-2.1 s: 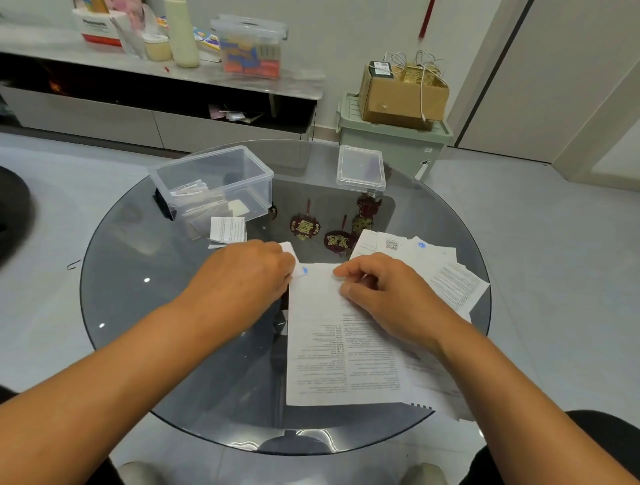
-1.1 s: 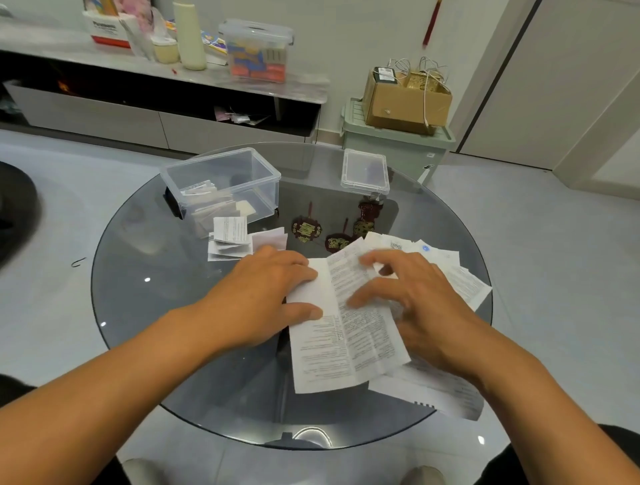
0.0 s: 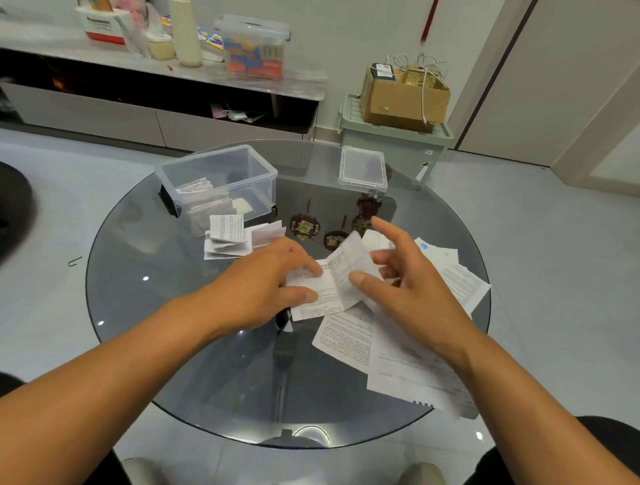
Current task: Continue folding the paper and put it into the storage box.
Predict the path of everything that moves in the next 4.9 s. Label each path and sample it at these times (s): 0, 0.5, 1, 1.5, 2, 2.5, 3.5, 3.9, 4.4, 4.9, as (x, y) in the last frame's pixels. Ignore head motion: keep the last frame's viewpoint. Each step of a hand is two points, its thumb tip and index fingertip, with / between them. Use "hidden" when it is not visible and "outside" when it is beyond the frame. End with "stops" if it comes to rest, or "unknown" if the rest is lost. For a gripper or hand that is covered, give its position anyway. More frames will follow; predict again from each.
printed paper leaflet: (333, 283) (317, 291) (314, 294) (317, 295) (323, 275) (327, 270) (335, 264) (344, 253) (328, 256) (327, 269)
small folded white paper: (266, 234) (266, 234) (266, 234) (266, 234) (266, 234) (266, 234) (300, 257) (316, 248) (296, 241) (309, 282)
left hand: (316, 292)/(326, 264) (308, 287)/(315, 256) (298, 283)/(307, 284) (314, 307)/(304, 284) (313, 265)/(335, 276) (318, 265)/(329, 267) (288, 244)/(301, 257) (320, 265)/(311, 255) (295, 252)/(306, 243) (313, 278)/(333, 280)
right hand: (355, 269)/(369, 218) (350, 297)/(324, 262) (335, 295)/(323, 273) (316, 302)/(318, 267) (331, 262)/(336, 267) (324, 267)/(327, 251) (334, 260)/(328, 269) (342, 257)/(345, 265) (340, 252)/(324, 265) (334, 266)/(340, 289)

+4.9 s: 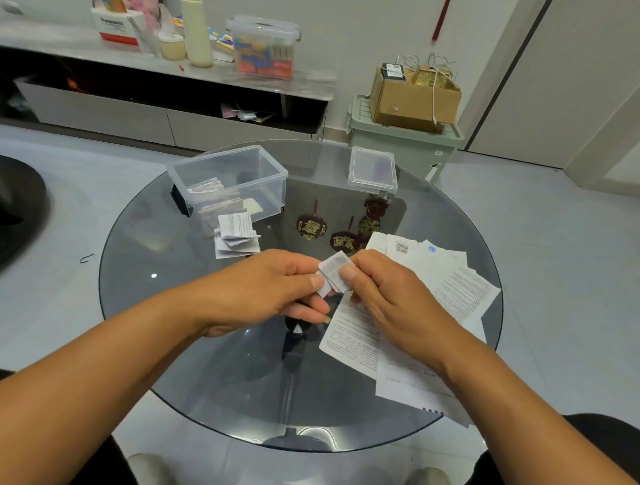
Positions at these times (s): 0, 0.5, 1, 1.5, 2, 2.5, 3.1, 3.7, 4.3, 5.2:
printed paper leaflet: (337, 271) (321, 287) (318, 285) (322, 286) (330, 274) (342, 267) (336, 268) (327, 271) (353, 250) (327, 269)
bunch of folded leaflets: (236, 234) (236, 234) (236, 234) (249, 237) (312, 269) (309, 266) (286, 222) (318, 257) (349, 247) (324, 268)
left hand: (323, 280)/(344, 282) (322, 306)/(327, 285) (325, 297)/(322, 284) (240, 239)/(238, 247) (303, 265)/(304, 268) (295, 252)/(290, 254) (279, 220)/(292, 203) (309, 241)/(327, 243) (332, 282)/(325, 246) (334, 282)/(329, 281)
right hand: (345, 268)/(350, 292) (331, 286)/(344, 292) (325, 284)/(336, 285) (327, 281)/(328, 289) (329, 275)/(322, 274) (338, 265)/(335, 265) (336, 264)/(334, 267) (332, 271)/(334, 260) (360, 247)/(362, 254) (329, 278)/(327, 257)

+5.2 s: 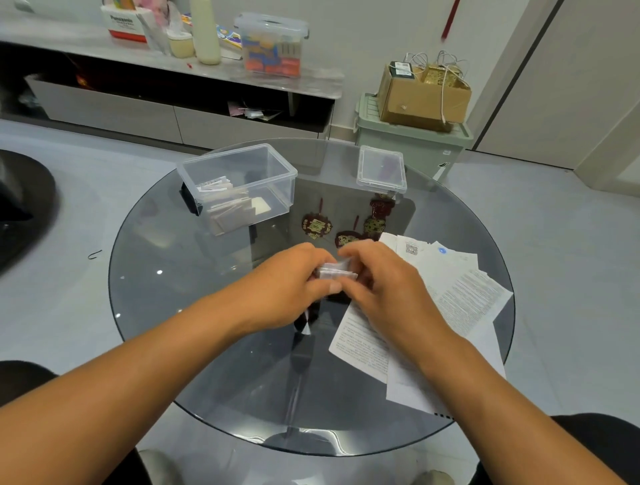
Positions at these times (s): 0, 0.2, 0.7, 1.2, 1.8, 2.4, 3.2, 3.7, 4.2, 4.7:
printed paper leaflet: (336, 270) (333, 266) (344, 241) (323, 190) (295, 249) (296, 231) (288, 268) (296, 250) hidden hidden
bunch of folded leaflets: (336, 270) (333, 266) (344, 241) (323, 190) (295, 249) (296, 231) (288, 268) (296, 250) hidden hidden
clear plastic storage box: (238, 187) (238, 187) (240, 185) (297, 279) (302, 286) (307, 284) (308, 284) (309, 273) (306, 263) (287, 218)
left hand: (344, 284)/(339, 282) (336, 272)/(330, 271) (221, 202)/(229, 194) (287, 312)/(273, 273) (280, 320)/(294, 243) (283, 306)/(290, 256) (274, 306)/(279, 242) (282, 297)/(288, 232) (291, 284)/(305, 228) (278, 253)/(275, 180)
right hand: (338, 279)/(336, 258) (336, 273)/(339, 254) (346, 249)/(348, 250) (321, 193)/(326, 194) (287, 247)/(297, 253) (310, 230)/(321, 227) (273, 259)/(283, 270) (312, 233)/(315, 237) (295, 258)/(299, 254) (355, 182)/(351, 202)

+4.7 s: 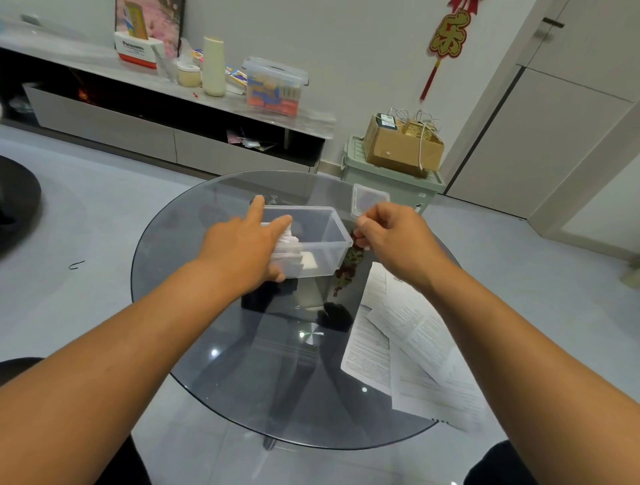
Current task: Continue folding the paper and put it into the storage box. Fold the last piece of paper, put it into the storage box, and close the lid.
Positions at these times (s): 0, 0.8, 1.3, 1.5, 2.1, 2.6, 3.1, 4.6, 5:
clear plastic storage box: (298, 241) (289, 220) stops
narrow printed leaflet: (420, 330) (462, 313) (364, 325) (385, 318) (377, 302) (377, 308) (378, 305) (367, 296) (365, 295)
left hand: (287, 271)/(290, 208) (359, 308)/(379, 274) (340, 336)/(348, 316) (349, 319)/(341, 321) (340, 322)/(346, 260) (355, 340)/(344, 308) (348, 310)/(338, 311) (338, 295)/(348, 289) (340, 298)/(340, 285)
right hand: (361, 216)/(356, 232) (401, 314)/(386, 315) (344, 344)/(328, 321) (385, 345)/(370, 316) (368, 307)/(394, 259) (384, 293)/(391, 268) (367, 312)/(378, 318) (360, 295)/(357, 287) (368, 293)/(356, 275)

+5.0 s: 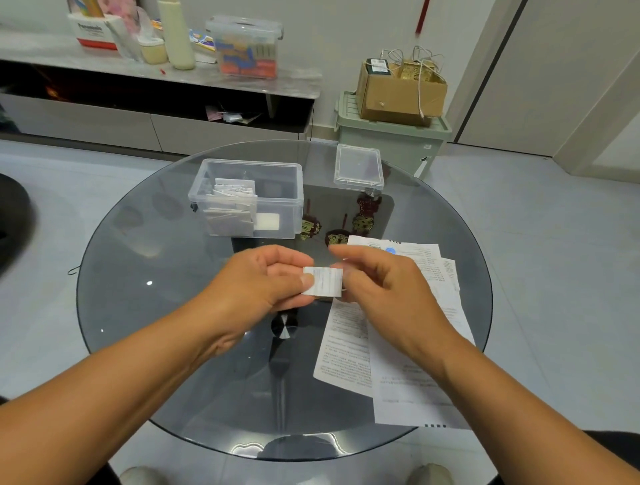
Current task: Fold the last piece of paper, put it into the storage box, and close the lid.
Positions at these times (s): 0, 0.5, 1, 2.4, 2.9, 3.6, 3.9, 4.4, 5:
narrow printed leaflet: (323, 282) (274, 271) hidden (209, 244) stops
leaflet with QR code and blue dot: (410, 360) (414, 340) (421, 334) (342, 305) (342, 282) (336, 275) (339, 274) (333, 282) (293, 287)
left hand: (311, 282)/(311, 267) (275, 257)/(276, 251) (271, 263)/(283, 256) (318, 314)/(329, 300) (318, 295)/(305, 224) (322, 301)/(346, 250) (321, 288)/(326, 288) (304, 298)/(323, 284) (295, 302)/(303, 239)
right hand: (343, 272)/(327, 254) (371, 248)/(361, 244) (401, 300)/(434, 250) (395, 318)/(367, 277) (357, 273)/(369, 253) (342, 326)/(347, 274) (344, 310)/(341, 272) (340, 277)/(366, 268) (312, 298)/(302, 298)

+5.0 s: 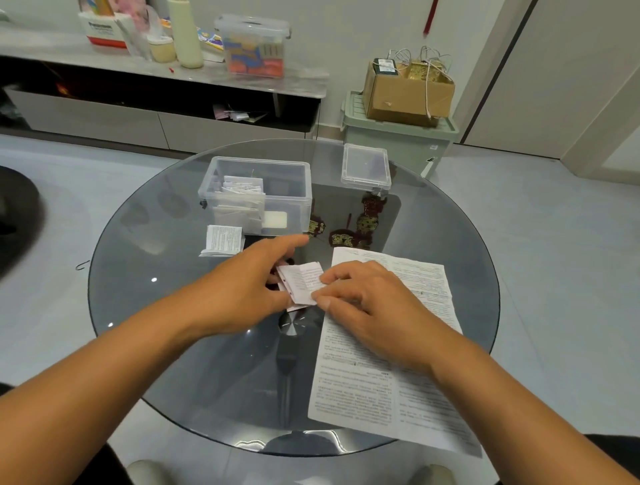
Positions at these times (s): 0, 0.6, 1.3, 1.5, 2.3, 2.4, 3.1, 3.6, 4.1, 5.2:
leaflet with QR code and blue dot: (302, 284) (302, 284) (297, 299) (289, 273) (278, 261) stops
large two-column printed leaflet: (388, 355) (388, 355) (378, 340) (377, 338) (370, 349) (372, 351) (367, 355) (368, 301) (352, 300) (366, 298)
left hand: (303, 300)/(311, 237) (308, 286)/(299, 263) (298, 291)/(306, 282) (284, 278)/(300, 254) (330, 329)/(338, 295) (339, 359)/(345, 314) (335, 353)/(358, 330) (318, 306)/(332, 237) (343, 333)/(356, 298) (340, 314)/(344, 248)
right hand: (319, 295)/(310, 295) (321, 284)/(325, 242) (324, 298)/(303, 288) (361, 270)/(345, 257) (396, 324)/(390, 305) (405, 335)/(393, 319) (443, 396)/(422, 373) (409, 265)/(398, 269) (372, 282)/(392, 233) (381, 297)/(393, 260)

